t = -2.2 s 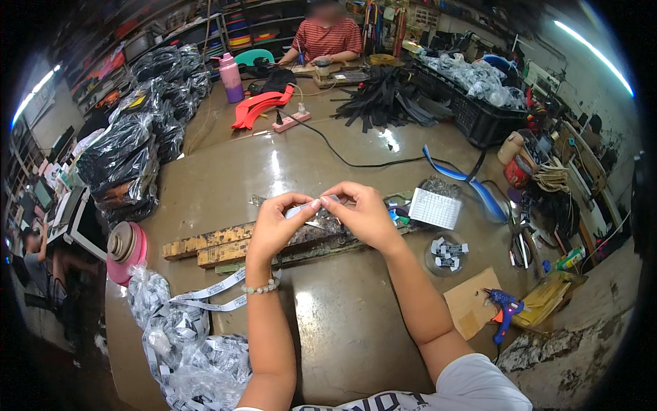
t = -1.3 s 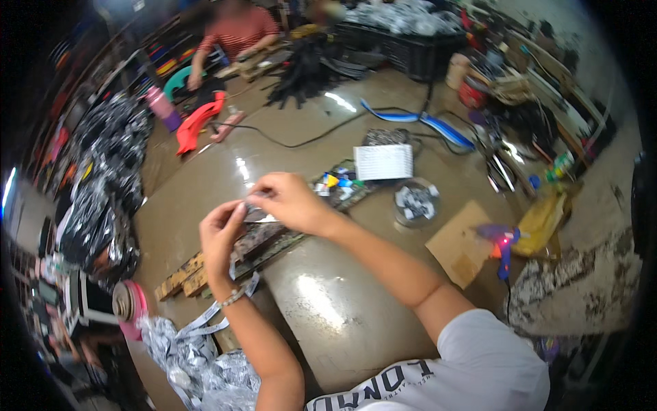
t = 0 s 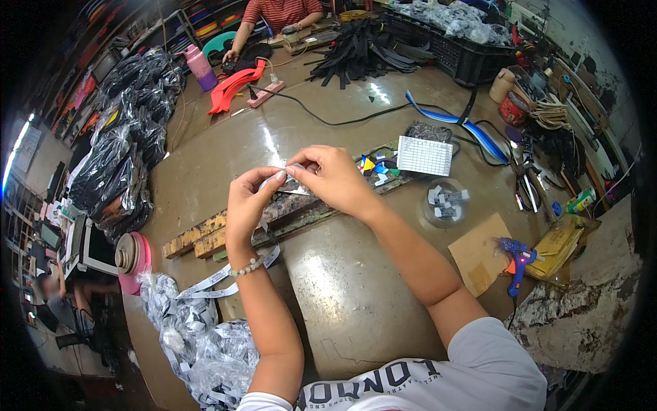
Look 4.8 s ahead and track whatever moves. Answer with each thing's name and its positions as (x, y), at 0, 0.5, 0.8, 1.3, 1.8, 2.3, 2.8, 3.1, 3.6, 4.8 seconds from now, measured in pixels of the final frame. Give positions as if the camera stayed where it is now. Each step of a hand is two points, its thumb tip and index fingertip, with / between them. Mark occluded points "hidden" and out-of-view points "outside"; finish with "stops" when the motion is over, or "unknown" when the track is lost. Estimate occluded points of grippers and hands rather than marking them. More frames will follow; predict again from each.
long white printed label ribbon: (283, 173) (283, 172) (282, 172) (253, 168) (236, 157) (238, 157) (242, 158) (274, 165) (278, 171) (283, 166)
left hand: (282, 176)/(284, 173) (282, 176)/(284, 175) (282, 176)/(283, 175) (251, 167)/(253, 165) (228, 164)/(229, 161) (229, 164)/(231, 161) (233, 167)/(234, 164) (257, 171)/(258, 169) (267, 173)/(268, 171) (279, 167)/(279, 166)
right hand: (292, 171)/(294, 166) (293, 171)/(294, 167) (293, 171)/(293, 167) (316, 135)/(320, 133) (353, 140)/(363, 127) (347, 149)/(353, 132) (337, 133)/(343, 130) (284, 167)/(292, 164) (288, 170)/(291, 168) (295, 160)/(297, 155)

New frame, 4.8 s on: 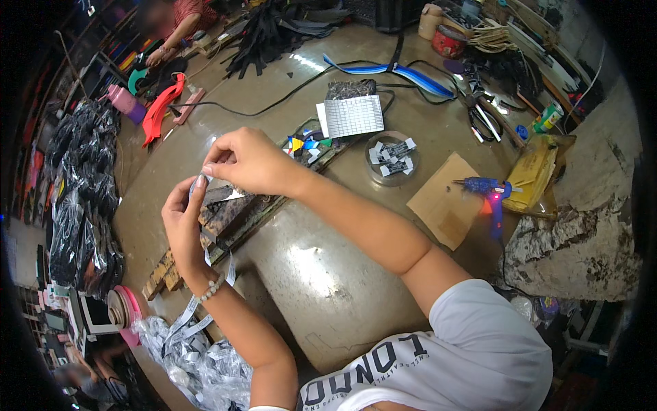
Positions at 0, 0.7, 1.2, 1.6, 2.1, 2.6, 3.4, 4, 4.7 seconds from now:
long white printed label ribbon: (203, 180) (202, 185) (205, 182) (204, 180) (197, 255) (209, 375) (203, 375) (201, 387) (207, 395)
left hand: (200, 182)/(202, 180) (209, 175)/(212, 173) (210, 175)/(213, 171) (206, 178)/(208, 173) (138, 342)/(128, 320) outside outside outside outside
right hand: (209, 171)/(211, 164) (211, 171)/(215, 165) (216, 168)/(220, 162) (210, 156)/(222, 164) (192, 389)/(187, 371) outside unknown

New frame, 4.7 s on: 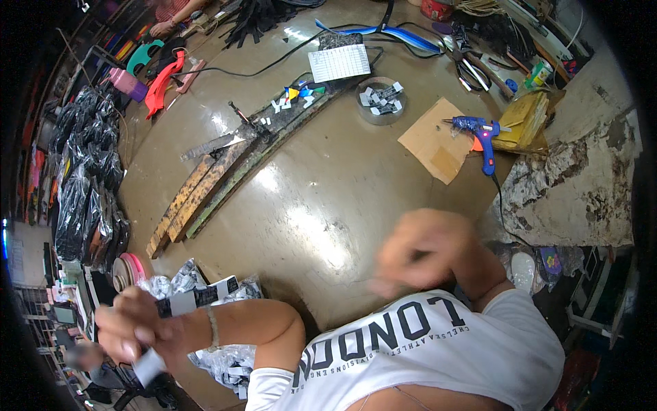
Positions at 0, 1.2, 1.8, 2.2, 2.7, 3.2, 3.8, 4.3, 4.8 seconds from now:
long white printed label ribbon: (190, 300) (220, 179) (193, 161) (236, 116) (248, 131) (251, 137) (238, 123) (251, 124) (253, 129)
left hand: (153, 352)/(134, 345) (220, 180)/(219, 176) (188, 166)/(190, 161) (234, 119)/(235, 120) (241, 136)/(245, 137) (247, 140)/(251, 143) (232, 130)/(237, 132) (234, 138)/(238, 139) (238, 144)/(240, 143)
right hand: (407, 290)/(374, 291) (284, 99)/(284, 98) (272, 88)/(266, 82) (240, 98)/(247, 107) (252, 120)/(260, 121) (259, 126)/(267, 125) (243, 109)/(247, 111) (272, 99)/(277, 103) (273, 104)/(278, 107)

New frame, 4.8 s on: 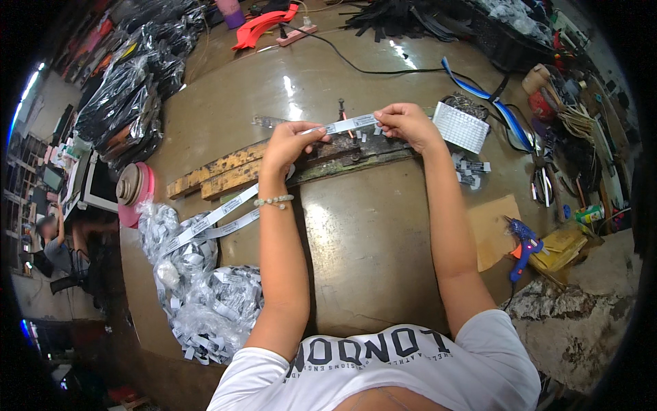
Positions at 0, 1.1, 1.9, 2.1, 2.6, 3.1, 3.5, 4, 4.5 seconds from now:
bunch of cut white labels: hidden hidden (391, 105) (376, 107) (390, 107) (389, 112) (390, 114) (372, 112) (368, 120)
left hand: (323, 131)/(324, 131) (329, 127)/(328, 124) (330, 121)/(329, 121) (345, 121)/(343, 120) (321, 128)/(322, 128) (320, 131)/(320, 131) (322, 123)/(323, 121) (324, 126)/(324, 125) (326, 131)/(325, 130)
right hand: (375, 114)/(377, 119) (354, 116)/(352, 121) (369, 114)/(376, 118) (354, 112)/(358, 117) (370, 111)/(377, 119) (371, 117)/(375, 119) (386, 90)/(377, 95) (353, 114)/(352, 121) (353, 126)/(354, 131)

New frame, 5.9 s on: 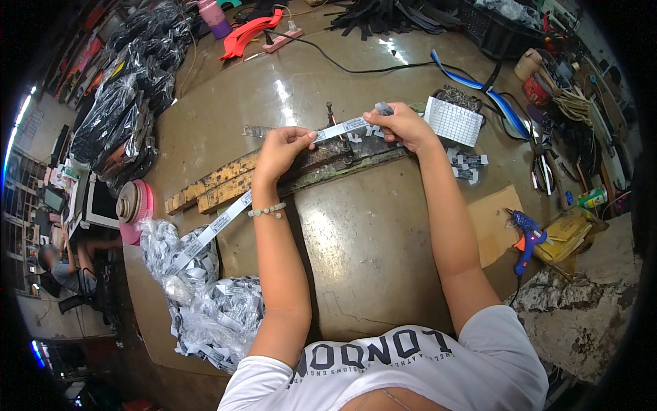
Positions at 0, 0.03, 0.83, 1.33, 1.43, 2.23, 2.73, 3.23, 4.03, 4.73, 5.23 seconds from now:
bunch of cut white labels: (384, 110) (384, 110) (364, 111) (362, 117) (362, 117) (374, 104) (393, 101) (391, 105) (375, 122) (358, 118) (364, 104)
left hand: (314, 136)/(312, 138) (315, 136)/(312, 137) (319, 128)/(317, 131) (319, 135)/(318, 137) (319, 136)/(318, 138) (322, 133)/(317, 133) (311, 133)/(312, 135) (309, 136)/(311, 139) (308, 129)/(309, 130) (315, 135)/(316, 137) (330, 123)/(330, 126)
right hand: (365, 116)/(369, 122) (365, 117)/(370, 122) (345, 119)/(347, 125) (342, 127)/(344, 133) (343, 129)/(345, 134) (351, 119)/(350, 118) (371, 111)/(370, 115) (371, 116)/(371, 120) (362, 103)/(358, 105) (340, 127)/(343, 130) (343, 115)/(345, 126)

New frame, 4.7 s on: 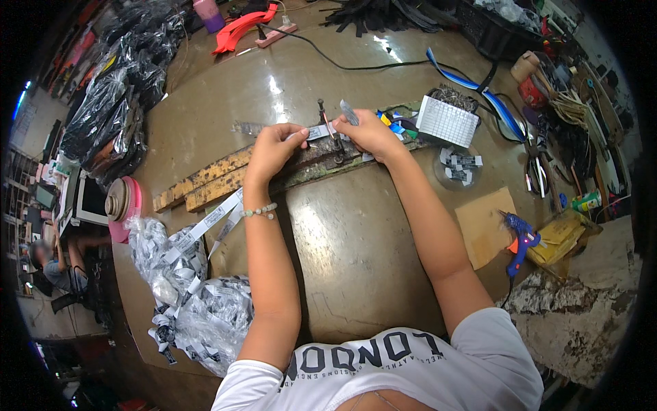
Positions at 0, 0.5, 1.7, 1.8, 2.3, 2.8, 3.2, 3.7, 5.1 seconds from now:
long white printed label ribbon: (318, 132) (326, 121) (318, 131) (314, 135) (318, 124) (317, 126) (317, 131) (317, 117) (318, 132)
bunch of cut white labels: (350, 115) (357, 102) (375, 106) (376, 106) (358, 105) (356, 106) (353, 112) (371, 95) (368, 109)
left hand: (305, 132)/(306, 134) (321, 121)/(321, 123) (298, 135)/(300, 137) (297, 135)/(300, 138) (301, 124)/(304, 128) (301, 126)/(304, 130) (301, 132)/(303, 136) (303, 117)/(305, 120) (303, 132)/(305, 138)
right hand: (332, 124)/(335, 128) (335, 113)/(337, 123) (354, 118)/(360, 124) (355, 118)/(361, 123) (337, 114)/(342, 122) (334, 118)/(335, 124) (334, 125)/(335, 130) (348, 103)/(359, 116) (347, 121)/(354, 127)

